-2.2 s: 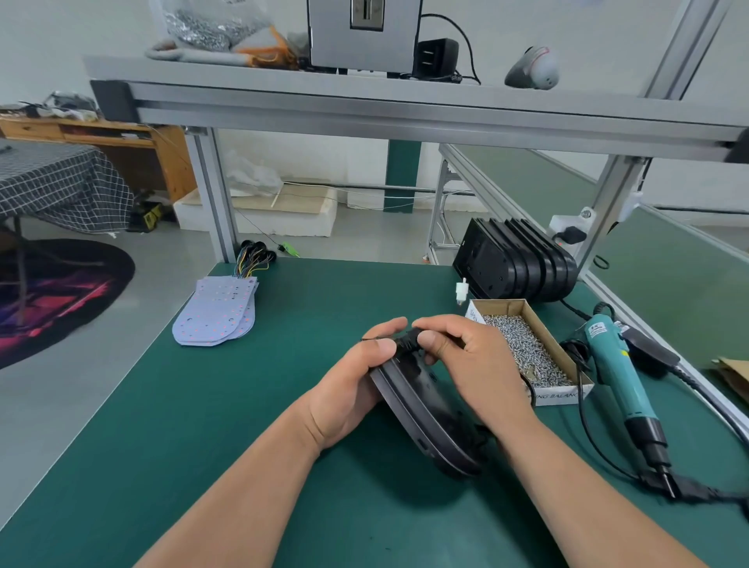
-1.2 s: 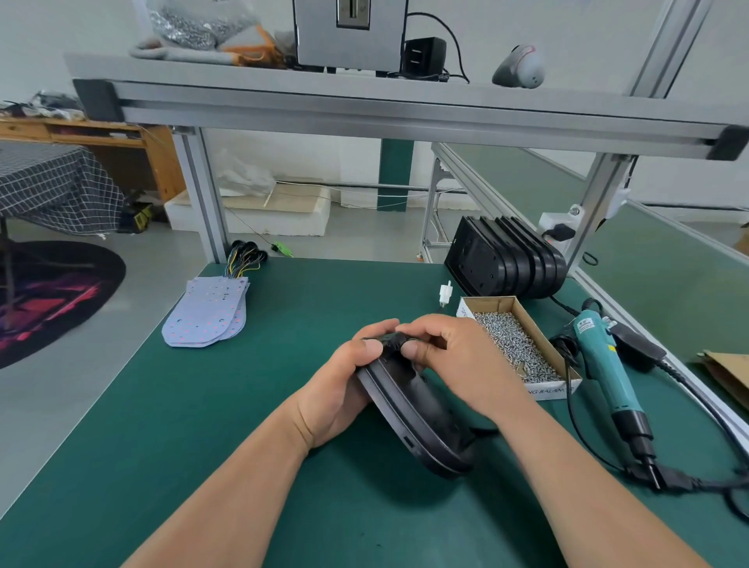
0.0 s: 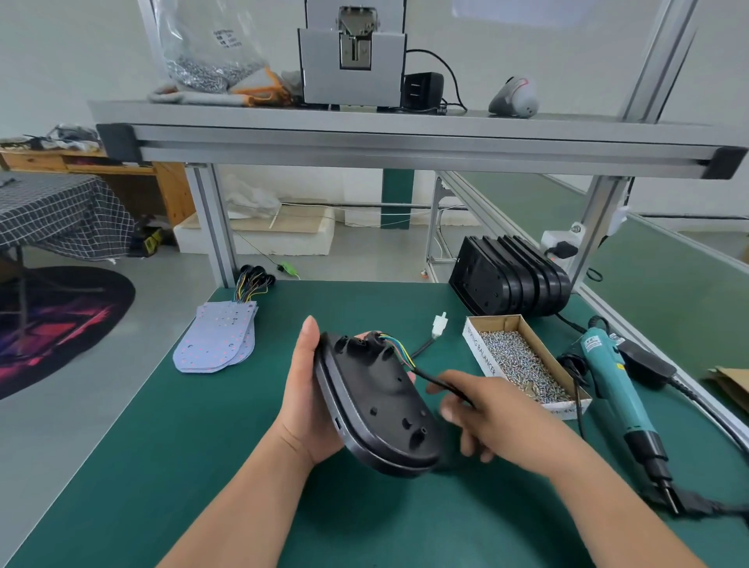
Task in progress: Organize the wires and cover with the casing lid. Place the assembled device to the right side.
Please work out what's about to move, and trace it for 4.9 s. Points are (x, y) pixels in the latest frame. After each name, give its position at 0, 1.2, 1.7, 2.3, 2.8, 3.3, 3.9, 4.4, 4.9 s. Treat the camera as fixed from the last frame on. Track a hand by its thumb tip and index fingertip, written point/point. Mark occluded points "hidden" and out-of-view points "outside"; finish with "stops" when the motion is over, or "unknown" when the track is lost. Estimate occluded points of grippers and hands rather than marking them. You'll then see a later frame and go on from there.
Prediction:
assembled black casing with LED board and cable: (374, 404) (415, 358) (401, 359) (404, 353) (516, 298) outside outside outside outside
left hand: (316, 317)/(386, 343) (335, 369)/(327, 340) (356, 373)/(344, 376) (396, 395)/(396, 358) (385, 379)/(395, 368) (391, 383)/(403, 370) (395, 387)/(407, 377) (400, 387)/(405, 377) (401, 384)/(406, 376)
right hand: (449, 403)/(431, 399) (449, 376)/(452, 390) (442, 374)/(431, 373) (436, 379)/(429, 360) (528, 332)/(525, 319) outside outside outside (609, 309)/(597, 306)

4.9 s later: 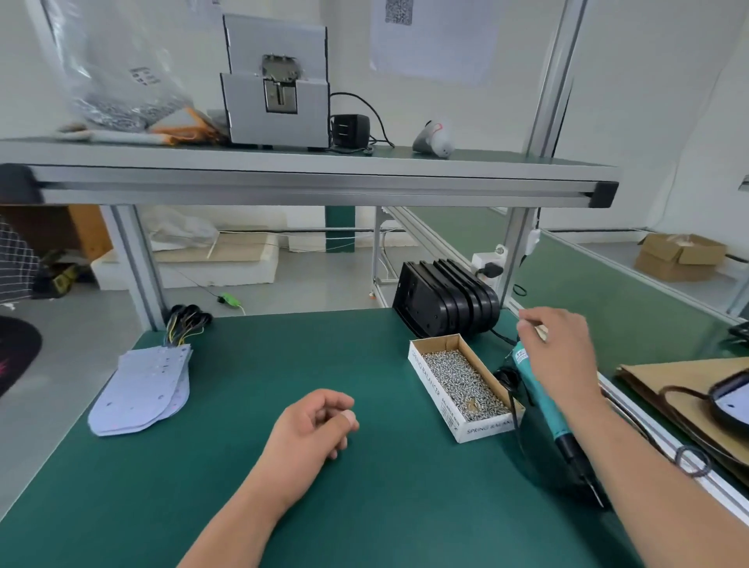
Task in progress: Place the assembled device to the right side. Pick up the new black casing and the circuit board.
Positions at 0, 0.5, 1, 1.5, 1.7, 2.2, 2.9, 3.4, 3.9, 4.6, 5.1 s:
black plastic casing shell: (418, 301) (408, 298) (411, 302) (409, 301) (403, 300) (388, 303) (387, 307) (361, 394) (347, 443) (341, 463) (338, 481)
white LED circuit board with cable: (138, 390) (138, 390) (138, 390) (138, 390) (138, 390) (138, 390) (138, 390) (138, 390) (138, 390) (144, 368) (230, 343)
left hand: (346, 418)/(351, 408) (346, 416)/(348, 407) (343, 415)/(347, 405) (343, 413)/(347, 405) (342, 413)/(347, 405) (343, 413)/(347, 405) (337, 411)/(345, 403) (291, 381)/(305, 391) (133, 406)/(84, 416) (120, 402)/(120, 395) (202, 385)/(199, 349)
right hand: (527, 323)/(518, 320) (421, 296)/(430, 288) (447, 288)/(441, 288) (445, 291)/(443, 287) (436, 283)/(441, 285) (426, 289)/(427, 288) (427, 310)/(426, 294) (408, 392)/(387, 379) (391, 432)/(378, 426) (384, 456)/(386, 456) (370, 464)/(358, 448)

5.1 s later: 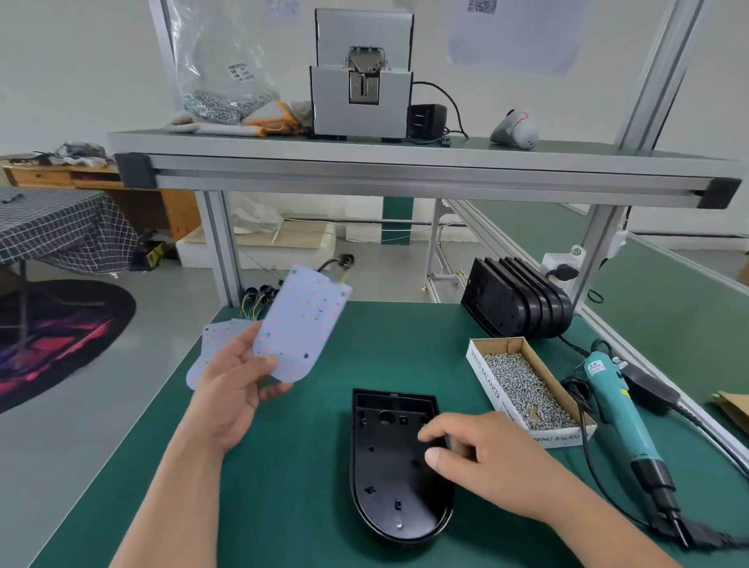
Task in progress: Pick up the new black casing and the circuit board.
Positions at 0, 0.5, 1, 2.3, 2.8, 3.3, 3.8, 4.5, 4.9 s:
black plastic casing shell: (399, 465) (399, 465) (399, 465) (399, 465) (399, 465) (399, 465) (399, 465) (399, 465) (415, 469)
white LED circuit board with cable: (301, 323) (368, 394) (364, 369) (354, 412) (332, 356) (344, 352) (372, 362) (379, 360) (399, 354)
left hand: (275, 359)/(274, 326) (322, 401)/(341, 374) (351, 384)/(352, 376) (340, 418)/(347, 407) (314, 365)/(314, 364) (324, 361)/(326, 359) (353, 369)/(352, 368) (358, 369)/(361, 364) (381, 364)/(374, 362)
right hand: (429, 457)/(417, 439) (452, 380)/(432, 332) (424, 355)/(415, 356) (402, 378)/(384, 354) (458, 370)/(446, 370) (475, 327)/(468, 323) (489, 323)/(476, 316) (425, 381)/(433, 366) (425, 394)/(436, 379)

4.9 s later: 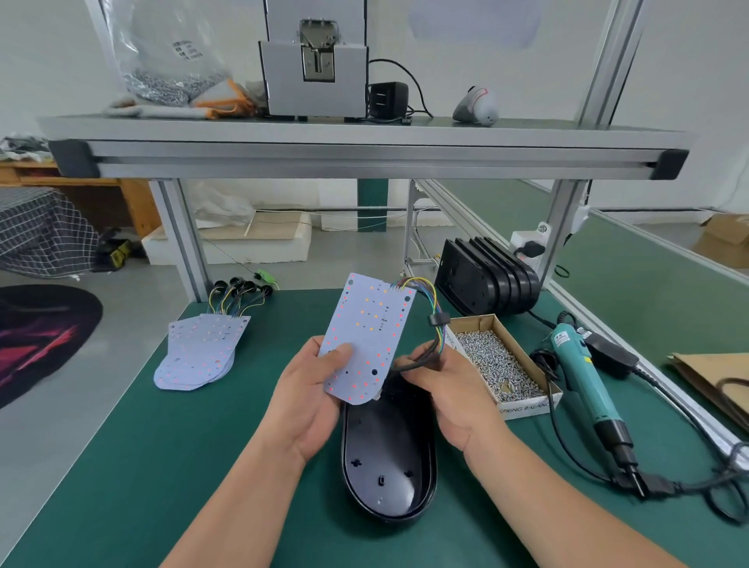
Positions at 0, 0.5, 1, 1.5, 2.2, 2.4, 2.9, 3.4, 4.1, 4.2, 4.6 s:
black plastic casing shell: (389, 449) (391, 447) (393, 445) (396, 433) (408, 434) (414, 431) (424, 407) (423, 413) (399, 436) (398, 434) (374, 409)
white LED circuit board with cable: (366, 337) (381, 340) (384, 336) (406, 322) (401, 332) (407, 326) (431, 308) (434, 306) (398, 324) (409, 319) (409, 327)
left hand: (353, 349)/(346, 347) (364, 351)/(356, 355) (367, 355)/(361, 351) (338, 363)/(339, 344) (364, 414)/(393, 383) (360, 415)/(385, 394) (343, 360)/(352, 363) (287, 324)/(284, 350) (372, 384)/(383, 371) (369, 383)/(377, 374) (354, 365)/(355, 361)
right hand: (400, 375)/(409, 361) (388, 383)/(379, 356) (381, 377)/(376, 352) (394, 364)/(389, 348) (405, 363)/(394, 344) (413, 361)/(401, 337) (425, 342)/(412, 328) (424, 342)/(414, 327) (404, 356)/(391, 334) (414, 349)/(402, 325) (416, 354)/(401, 333)

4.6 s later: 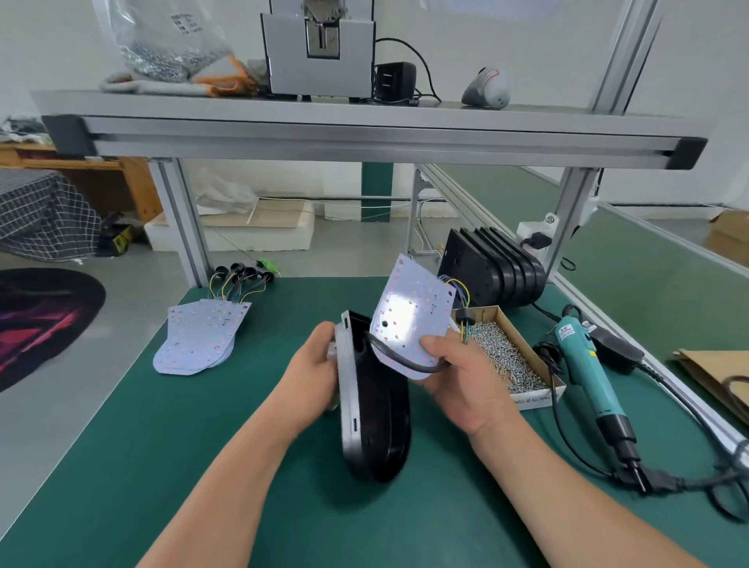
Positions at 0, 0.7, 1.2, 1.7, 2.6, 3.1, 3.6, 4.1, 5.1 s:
black plastic casing shell: (374, 398) (353, 400) (356, 411) (350, 390) (324, 324) (327, 319) (365, 368) (382, 364) (393, 360)
white LED circuit board with cable: (412, 316) (411, 313) (396, 319) (393, 341) (360, 381) (369, 372) (397, 335) (417, 314) (428, 311)
left hand: (354, 353)/(355, 349) (343, 344)/(356, 352) (350, 330)/(348, 357) (333, 348)/(322, 353) (335, 328)/(316, 328) (327, 321)/(320, 331) (282, 303)/(332, 331) (314, 355)/(324, 342) (338, 346)/(320, 365)
right hand: (418, 343)/(403, 322) (407, 344)/(404, 327) (405, 342)/(385, 329) (396, 349)/(370, 356) (373, 367)/(388, 361) (377, 355)/(385, 377) (419, 319)/(401, 330) (441, 309)/(421, 306) (450, 306)/(429, 303)

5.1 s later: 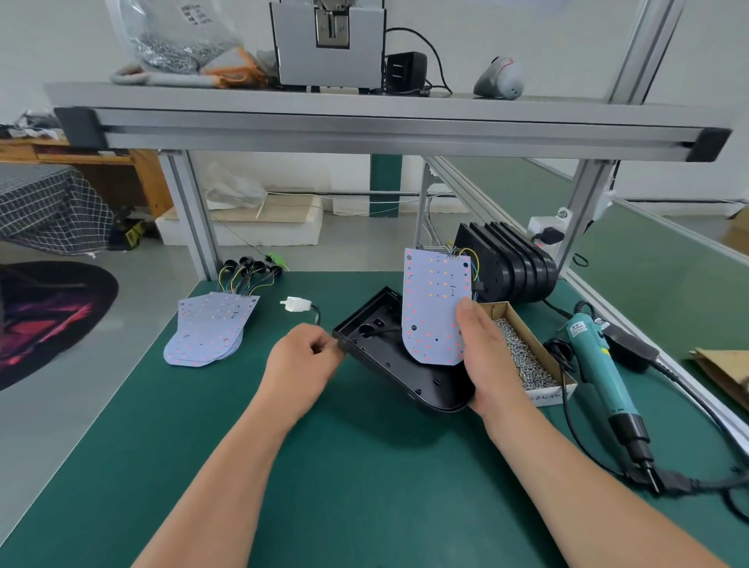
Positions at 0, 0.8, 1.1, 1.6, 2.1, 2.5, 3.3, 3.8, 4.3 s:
black plastic casing shell: (400, 355) (399, 355) (400, 355) (395, 348) (402, 347) (396, 358) (392, 355) (407, 339) (364, 347)
white LED circuit board with cable: (437, 306) (432, 308) (433, 309) (434, 305) (433, 320) (426, 335) (422, 333) (445, 318) (424, 344)
left hand: (345, 340)/(327, 359) (328, 353)/(355, 331) (354, 342)/(346, 362) (348, 341)/(360, 345) (313, 318)/(313, 327) (332, 329)/(346, 324) (341, 337)/(355, 349) (339, 308)/(364, 337) (338, 329)/(336, 335)
right hand: (459, 301)/(438, 298) (461, 302)/(436, 299) (461, 300)/(435, 299) (457, 302)/(431, 301) (456, 306)/(428, 312) (449, 313)/(424, 323) (446, 316)/(421, 324) (466, 307)/(445, 304) (442, 334)/(430, 345)

